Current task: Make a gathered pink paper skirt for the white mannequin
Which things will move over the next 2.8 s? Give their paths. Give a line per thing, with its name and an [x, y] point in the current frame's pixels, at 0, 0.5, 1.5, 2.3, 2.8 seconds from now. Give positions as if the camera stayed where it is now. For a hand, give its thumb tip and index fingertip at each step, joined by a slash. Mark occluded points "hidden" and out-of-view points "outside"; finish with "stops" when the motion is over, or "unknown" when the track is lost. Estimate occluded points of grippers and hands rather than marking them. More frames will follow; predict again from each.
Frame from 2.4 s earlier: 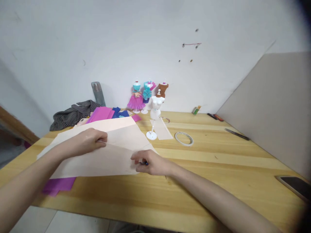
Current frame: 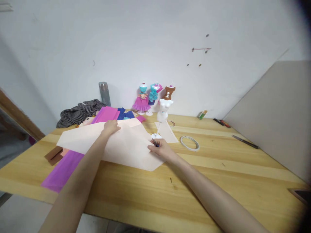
large pale pink paper sheet: [119, 144] [118, 142] [114, 133] [117, 138] [129, 147]
small blue thread snips: [155, 144] [156, 143] [163, 137] [156, 139] [164, 140]
right hand: [148, 148]/[152, 150] [149, 148]/[153, 150] [159, 138]/[154, 136] [147, 145]/[156, 147] [151, 148]/[150, 145]

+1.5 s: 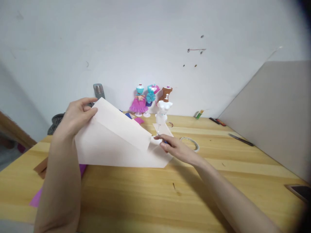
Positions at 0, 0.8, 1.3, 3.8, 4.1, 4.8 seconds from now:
large pale pink paper sheet: [113, 139] [116, 145] [130, 155] [123, 138] [116, 136] [112, 143]
small blue thread snips: [164, 140] [157, 143] [166, 145] [170, 141] [167, 175] [150, 150]
left hand: [98, 110]/[98, 101] [104, 122]/[111, 123] [135, 138]/[143, 137] [117, 116]/[116, 98] [108, 115]/[111, 113] [108, 119]/[107, 120]
right hand: [160, 143]/[155, 140] [148, 150]/[157, 152] [153, 154]/[152, 150] [162, 147]/[164, 147] [162, 174]/[154, 172] [144, 158]/[144, 153]

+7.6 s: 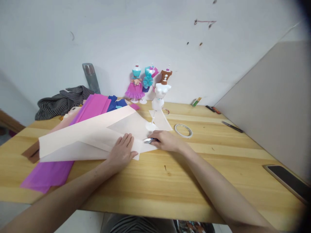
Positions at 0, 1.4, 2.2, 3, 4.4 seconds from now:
small blue thread snips: [151, 140] [143, 138] [143, 139] [142, 138] [148, 137]
left hand: [135, 151]/[133, 138] [143, 167]/[141, 147] [144, 166]/[141, 147] [144, 166]/[141, 147] [136, 153]/[132, 154]
right hand: [152, 142]/[148, 141] [146, 141]/[143, 135] [146, 141]/[143, 137] [144, 141]/[142, 136] [149, 139]/[144, 134]

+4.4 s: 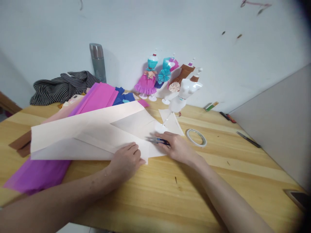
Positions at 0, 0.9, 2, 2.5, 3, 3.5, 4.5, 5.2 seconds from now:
large pale pink paper sheet: [100, 133] [99, 133] [99, 133] [100, 133] [95, 134] [119, 138] [116, 137] [120, 135]
small blue thread snips: [158, 140] [151, 140] [145, 136] [145, 136] [150, 136] [157, 137] [156, 137] [161, 136]
left hand: [143, 158]/[138, 159] [139, 151]/[141, 153] [143, 159]/[141, 152] [143, 158]/[140, 153] [119, 132]/[122, 133] [119, 125]/[116, 131] [111, 119]/[117, 113] [114, 105]/[123, 86]
right hand: [160, 143]/[154, 136] [154, 143]/[151, 141] [150, 140]/[144, 136] [150, 140]/[144, 137] [152, 139]/[150, 137] [144, 143]/[144, 134] [146, 140]/[154, 145] [149, 140]/[153, 144]

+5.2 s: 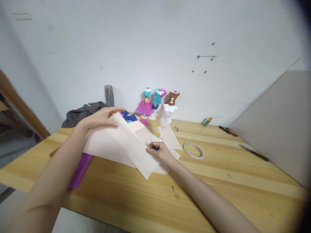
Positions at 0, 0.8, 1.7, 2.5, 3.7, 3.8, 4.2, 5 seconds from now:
small blue thread snips: [155, 146] [155, 147] [160, 143] [151, 137] [166, 159] [166, 159] [168, 165] [169, 161]
left hand: [120, 123]/[126, 112] [124, 118]/[124, 120] [128, 119]/[135, 109] [128, 124]/[129, 120] [127, 121]/[127, 121] [126, 121]/[127, 121] stops
right hand: [146, 149]/[150, 153] [147, 150]/[151, 154] [150, 144]/[150, 147] [143, 140]/[147, 143] [165, 161]/[167, 165] [165, 162]/[167, 165] [166, 166]/[170, 170] [167, 162]/[171, 166]

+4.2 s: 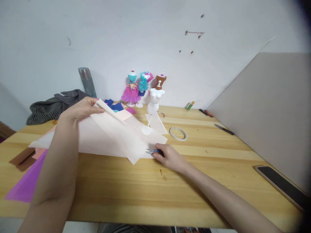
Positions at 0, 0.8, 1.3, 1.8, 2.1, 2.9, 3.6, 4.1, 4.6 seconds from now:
small blue thread snips: [155, 152] [156, 148] [156, 150] [157, 149] [156, 150] [149, 144] [145, 140] [145, 140] [141, 139]
right hand: [154, 153]/[157, 156] [154, 149]/[158, 152] [152, 152]/[157, 155] [155, 151]/[159, 154] [154, 152]/[158, 155] [147, 147]/[148, 148] [145, 144]/[142, 138] [146, 143]/[142, 139] [144, 145]/[140, 139]

